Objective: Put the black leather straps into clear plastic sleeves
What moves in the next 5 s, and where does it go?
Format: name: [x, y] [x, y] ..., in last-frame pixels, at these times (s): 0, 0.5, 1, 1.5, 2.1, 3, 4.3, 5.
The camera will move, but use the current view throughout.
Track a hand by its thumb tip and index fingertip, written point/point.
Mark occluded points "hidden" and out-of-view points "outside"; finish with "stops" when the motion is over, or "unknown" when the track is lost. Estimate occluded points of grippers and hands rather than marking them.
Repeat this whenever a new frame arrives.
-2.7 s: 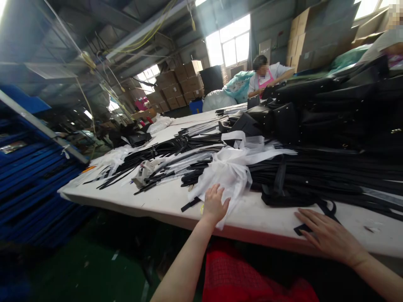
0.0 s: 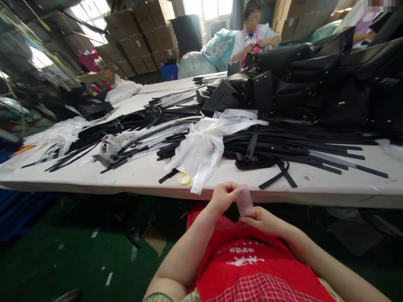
clear plastic sleeve: [244, 201] [241, 197] [241, 196] [249, 202] [248, 202] [243, 200] [238, 209] [229, 208]
right hand: [240, 221]/[243, 229] [243, 209]/[239, 208] [248, 204]/[249, 210] [250, 205]/[244, 203] [247, 202]/[245, 207] [246, 206]/[245, 207] [239, 210]/[237, 211] [263, 148]/[259, 143]

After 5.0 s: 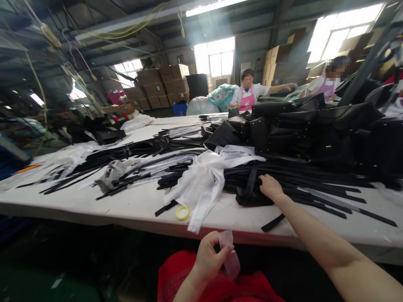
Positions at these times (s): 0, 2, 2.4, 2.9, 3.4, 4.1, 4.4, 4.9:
clear plastic sleeve: [230, 254] [265, 250] [261, 257] [243, 242] [240, 248] [237, 256] [247, 248] [252, 237]
black leather strap: [296, 186] [301, 198] [294, 199] [297, 208] [296, 210] [281, 206] [277, 213] [277, 199]
left hand: [231, 245]/[227, 251] [279, 256]/[273, 253] [260, 257]/[256, 258] [246, 252]/[240, 252] unknown

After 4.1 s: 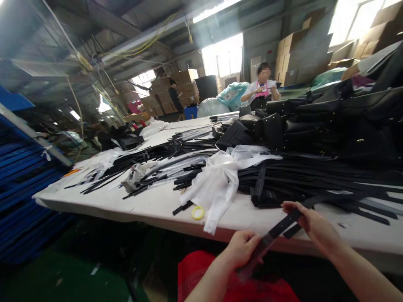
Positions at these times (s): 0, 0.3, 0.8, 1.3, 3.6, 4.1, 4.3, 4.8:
clear plastic sleeve: [255, 258] [271, 250] [282, 242] [286, 242] [312, 216] stops
black leather strap: [302, 208] [304, 215] [310, 201] [307, 207] [317, 215] stops
clear plastic sleeve: hidden hidden hidden hidden [222, 194] [231, 208] [231, 208] [259, 243]
left hand: [264, 236]/[265, 250] [269, 232]/[266, 248] [273, 219]/[272, 234] [274, 220]/[275, 234] [225, 186]/[223, 186] [226, 184]/[225, 187] [220, 183]/[221, 186] [260, 242]/[260, 254]
right hand: [291, 209]/[281, 211] [291, 208]/[280, 209] [294, 204]/[278, 205] [287, 215]/[269, 214] unknown

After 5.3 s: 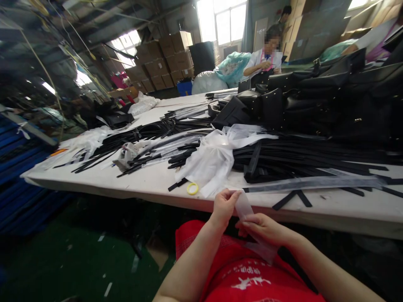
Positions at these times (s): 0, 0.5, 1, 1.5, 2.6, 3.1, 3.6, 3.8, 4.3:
clear plastic sleeve: [251, 222] [246, 209] [244, 211] [247, 208] [257, 225] [254, 221] [252, 217] [252, 217] [254, 213]
black leather strap: hidden hidden [313, 160] [297, 157] [311, 163] [291, 166] [311, 175] [304, 178] [309, 177]
left hand: [241, 190]/[241, 196] [243, 190]/[241, 194] [250, 198]/[247, 202] [253, 201]/[248, 203] [262, 222]/[259, 221] unknown
right hand: [243, 224]/[237, 231] [246, 203]/[241, 192] [272, 159]/[269, 158] [262, 162]/[257, 158] unknown

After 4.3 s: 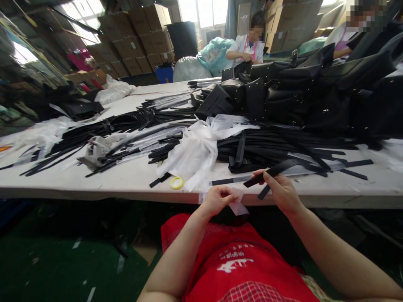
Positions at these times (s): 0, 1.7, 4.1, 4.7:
clear plastic sleeve: [237, 202] hidden [342, 172] [267, 177]
black leather strap: [286, 164] [270, 169] [345, 171] [269, 175]
right hand: [262, 175]/[253, 175] [270, 163]/[252, 164] unknown

